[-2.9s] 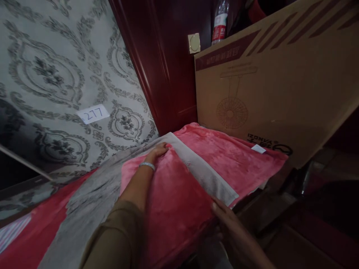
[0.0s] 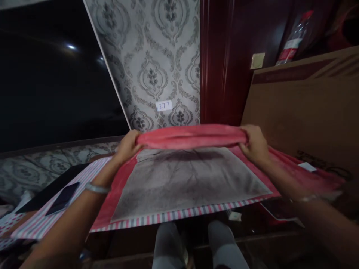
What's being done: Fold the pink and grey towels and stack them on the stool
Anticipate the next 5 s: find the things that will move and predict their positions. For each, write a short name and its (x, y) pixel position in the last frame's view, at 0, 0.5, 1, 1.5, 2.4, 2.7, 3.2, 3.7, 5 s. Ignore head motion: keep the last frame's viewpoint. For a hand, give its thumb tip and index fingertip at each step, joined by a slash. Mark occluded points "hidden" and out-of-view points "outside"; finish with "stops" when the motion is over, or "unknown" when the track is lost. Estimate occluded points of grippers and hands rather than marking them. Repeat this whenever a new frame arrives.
folded pink towel: (191, 137) (193, 174) (191, 173) (191, 175) (188, 176) (188, 176) (188, 178) (188, 176) (190, 175)
left hand: (146, 143)/(143, 140) (145, 197)/(150, 193) (180, 175)/(175, 161) unknown
right hand: (239, 143)/(234, 131) (240, 200)/(231, 190) (201, 168)/(203, 155) (202, 178)/(205, 166) (201, 155)/(201, 146) (200, 154)/(201, 149) (208, 157)/(205, 153) (203, 159)/(201, 154) (203, 162)/(205, 155)

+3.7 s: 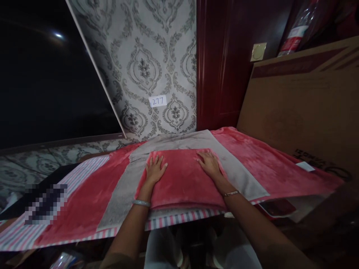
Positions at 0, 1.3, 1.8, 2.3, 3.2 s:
left hand: (166, 163)/(162, 156) (167, 164)/(163, 158) (173, 176)/(169, 165) (168, 191)/(165, 177) (175, 210)/(180, 197)
right hand: (198, 159)/(196, 154) (199, 162)/(201, 155) (196, 184)/(194, 171) (197, 195)/(194, 183) (200, 195)/(197, 194)

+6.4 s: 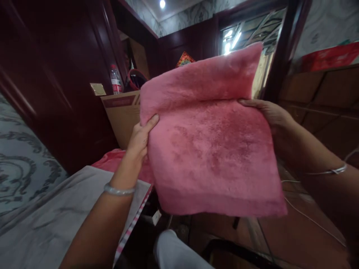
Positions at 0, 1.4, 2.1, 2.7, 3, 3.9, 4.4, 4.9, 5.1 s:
folded pink towel: (210, 138) (228, 154) (226, 156) (223, 157) (225, 159) hidden hidden hidden hidden
left hand: (160, 114)/(159, 115) (195, 135)/(193, 134) (216, 153)/(212, 135) (183, 176)/(187, 161) (123, 212)/(126, 195) outside outside unknown

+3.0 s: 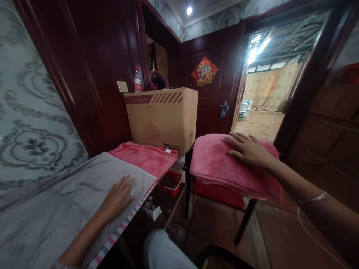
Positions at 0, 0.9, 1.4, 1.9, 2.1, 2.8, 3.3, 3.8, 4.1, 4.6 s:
grey towel: (76, 205) (76, 205) (76, 205) (76, 205) (76, 205) (76, 205) (76, 205) (76, 205) (23, 251) (25, 253)
left hand: (129, 196)/(134, 182) outside/(52, 263) outside outside unknown
right hand: (228, 150)/(223, 138) (112, 226)/(105, 216) (113, 229)/(109, 218) (115, 228)/(110, 220) (115, 230)/(111, 221) (143, 187)/(143, 182) (144, 186)/(146, 178) unknown

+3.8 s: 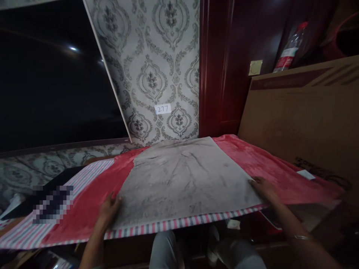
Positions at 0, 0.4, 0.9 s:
left hand: (120, 195)/(115, 192) (122, 186)/(119, 185) (123, 188)/(123, 193)

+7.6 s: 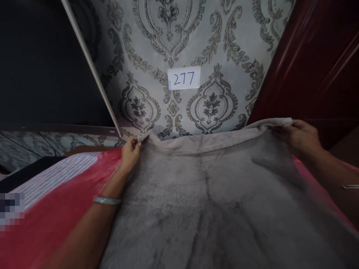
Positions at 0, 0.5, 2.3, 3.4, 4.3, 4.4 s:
grey towel: (205, 198) (202, 200) hidden (201, 213) stops
left hand: (139, 143)/(139, 140) (145, 155)/(136, 142) (175, 169)/(171, 156) (188, 184)/(193, 169) (189, 190)/(195, 174) (189, 189)/(194, 172)
right hand: (279, 127)/(281, 124) (248, 156)/(247, 144) unknown

